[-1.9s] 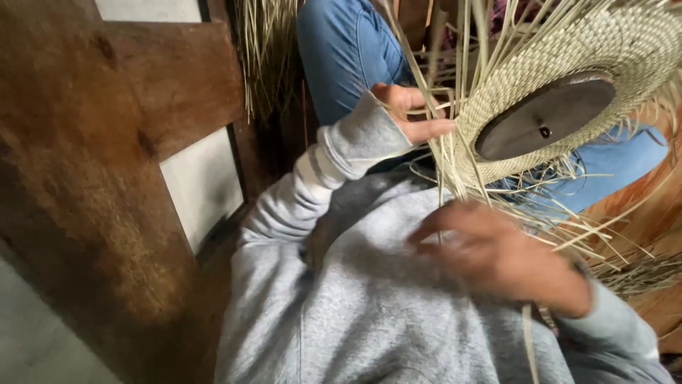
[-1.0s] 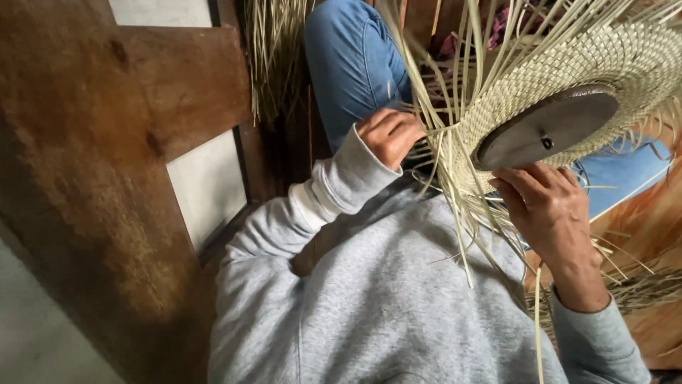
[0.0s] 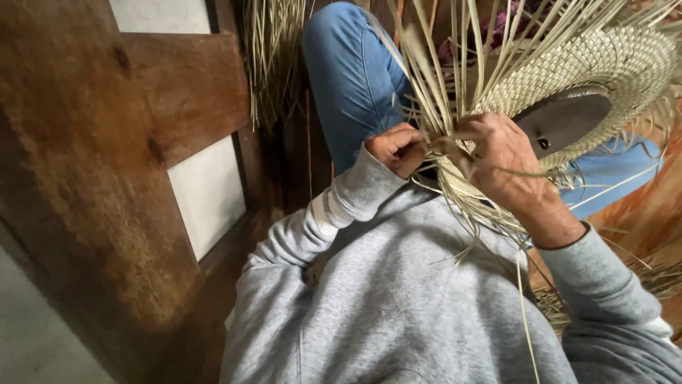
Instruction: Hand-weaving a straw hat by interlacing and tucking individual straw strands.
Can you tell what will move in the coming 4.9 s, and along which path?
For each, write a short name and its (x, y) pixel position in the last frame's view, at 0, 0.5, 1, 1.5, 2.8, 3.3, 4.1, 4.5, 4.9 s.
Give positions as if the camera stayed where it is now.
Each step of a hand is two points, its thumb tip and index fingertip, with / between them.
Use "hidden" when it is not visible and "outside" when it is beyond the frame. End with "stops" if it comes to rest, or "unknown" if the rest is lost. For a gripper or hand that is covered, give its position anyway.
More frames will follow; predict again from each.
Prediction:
partly woven straw hat on a round form: (549, 109) (549, 110) (560, 105) (565, 110) (554, 102) (552, 104) (564, 107) (559, 111) (550, 116)
left hand: (426, 144)/(428, 141) (424, 140)/(434, 136) (428, 139)/(433, 138) (442, 142)/(438, 138) (438, 135)/(447, 125) (447, 141)/(450, 125) (453, 137)/(451, 120) (460, 122)/(454, 126) (466, 134)/(458, 136)
right hand: (442, 142)/(452, 139) (444, 138)/(443, 135) (446, 136)/(458, 134) (456, 129)/(444, 131) (438, 120)/(443, 121) (455, 133)/(461, 128) (462, 127)/(469, 120) (468, 166)/(465, 163) (474, 146)/(479, 143)

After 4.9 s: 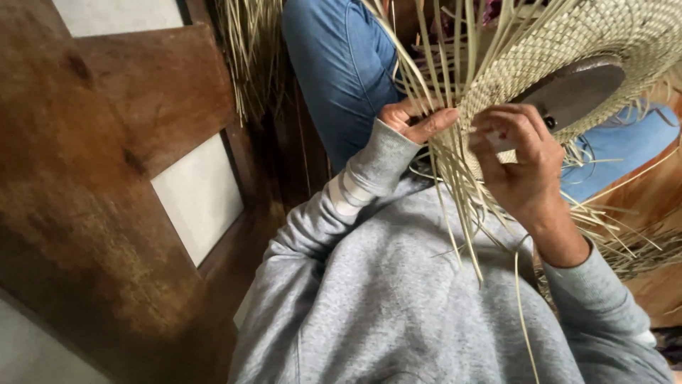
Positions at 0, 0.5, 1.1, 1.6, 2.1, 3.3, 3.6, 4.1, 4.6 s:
partly woven straw hat on a round form: (558, 90) (546, 83) (542, 80) (547, 76) (549, 77) (557, 87) (551, 85) (562, 92) (563, 93)
left hand: (463, 115)/(454, 116) (424, 131)/(423, 117) (419, 114)/(402, 118) (426, 125)/(419, 124) (423, 127)/(418, 112) (448, 138)/(435, 114) (452, 108)/(443, 121) (450, 109)/(440, 95) (464, 111)/(444, 79)
right hand: (472, 128)/(477, 124) (436, 147)/(441, 136) (428, 115)/(428, 117) (421, 120)/(431, 113) (428, 121)/(436, 114) (439, 149)/(442, 140) (438, 158)/(440, 153) (453, 101)/(452, 94) (409, 201)/(414, 208)

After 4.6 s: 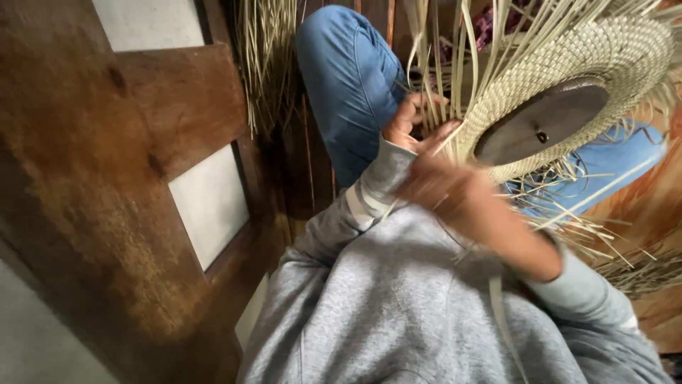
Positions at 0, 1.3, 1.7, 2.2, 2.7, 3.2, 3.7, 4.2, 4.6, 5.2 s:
partly woven straw hat on a round form: (546, 109) (540, 95) (535, 101) (532, 98) (527, 94) (541, 91) (548, 95) stops
left hand: (458, 125)/(441, 96) (406, 126)/(409, 121) (412, 127)/(409, 123) (411, 143)/(417, 132) (416, 134)/(421, 122) (422, 122)/(423, 116) (424, 134)/(419, 131) (429, 130)/(420, 129) (433, 121)/(437, 117) (435, 131)/(443, 112)
right hand: (408, 205)/(412, 211) (515, 147)/(507, 130) (460, 141)/(470, 111) (429, 130)/(421, 116) (424, 130)/(422, 122) (433, 140)/(426, 130) (464, 112)/(464, 101) (418, 121)/(429, 104) (446, 123)/(443, 112) (454, 120)/(453, 108)

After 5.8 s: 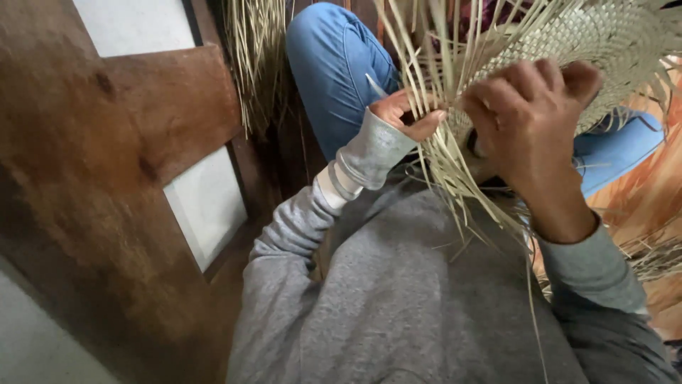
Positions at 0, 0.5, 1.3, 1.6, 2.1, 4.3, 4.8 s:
partly woven straw hat on a round form: (548, 87) (551, 93) (539, 92) (541, 97) (534, 95) (518, 99) (511, 96)
left hand: (440, 117)/(438, 105) (437, 111)/(440, 100) (437, 105)/(425, 128) (412, 123)/(417, 113) (412, 114)/(403, 110) (300, 193)/(308, 192) (393, 165)/(391, 157)
right hand: (457, 89)/(469, 93) (465, 153)/(455, 129) (438, 154)/(443, 148) (448, 128)/(448, 118) (417, 141)/(424, 141) unknown

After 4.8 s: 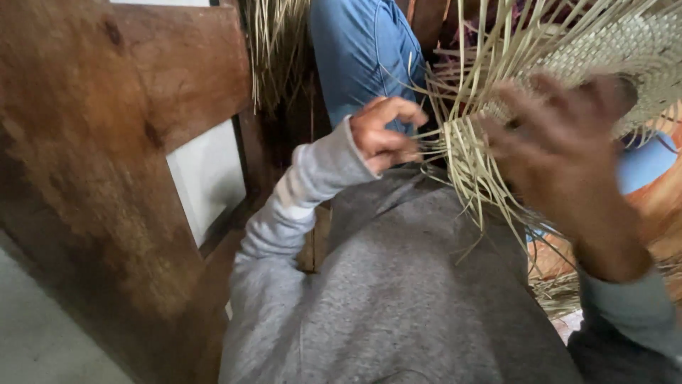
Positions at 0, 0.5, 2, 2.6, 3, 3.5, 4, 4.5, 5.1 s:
partly woven straw hat on a round form: (565, 98) (562, 96) (573, 98) (573, 99) (572, 97) (579, 95) (580, 96) (581, 96) (591, 98)
left hand: (415, 160)/(414, 152) (374, 141)/(372, 141) (437, 128)/(448, 114) (440, 126)/(444, 122) (443, 126)/(451, 116) (448, 119)/(457, 105) (447, 118)/(449, 115) (449, 121)/(453, 114) (452, 121)/(472, 106)
right hand: (490, 149)/(479, 119) (509, 106)/(531, 113) (446, 120)/(451, 97) (458, 104)/(459, 115) (458, 120)/(448, 98) (463, 100)/(460, 102) (464, 116)/(456, 107) (461, 114)/(476, 106) (472, 89)/(467, 86)

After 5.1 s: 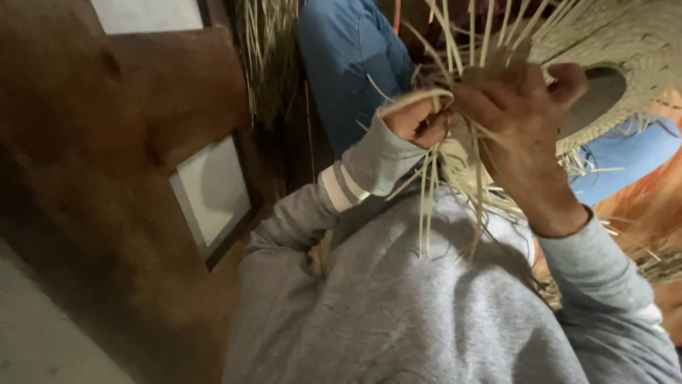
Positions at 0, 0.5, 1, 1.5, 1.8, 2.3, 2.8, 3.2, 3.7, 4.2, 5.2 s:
partly woven straw hat on a round form: (567, 92) (573, 92) (569, 94) (573, 96) (576, 100) (587, 105) (608, 112) (599, 99) (581, 83) (567, 82) (557, 92)
left hand: (438, 120)/(456, 105) (449, 106)/(455, 97) (457, 111)/(456, 108) (459, 113)/(463, 104) (466, 114)/(469, 100) (478, 109)/(479, 98) (490, 104)/(487, 102) (483, 99)/(483, 89) (470, 108)/(472, 96) (465, 109)/(450, 76) (425, 102)/(429, 98)
right hand: (453, 89)/(447, 86) (473, 105)/(461, 103) (500, 149)/(468, 137) (502, 89)/(500, 80) (462, 136)/(469, 144) (495, 168)/(486, 174) (537, 219)/(529, 212) (578, 226)/(577, 209) (502, 112)/(507, 99) (470, 106)/(468, 96) (479, 134)/(484, 127)

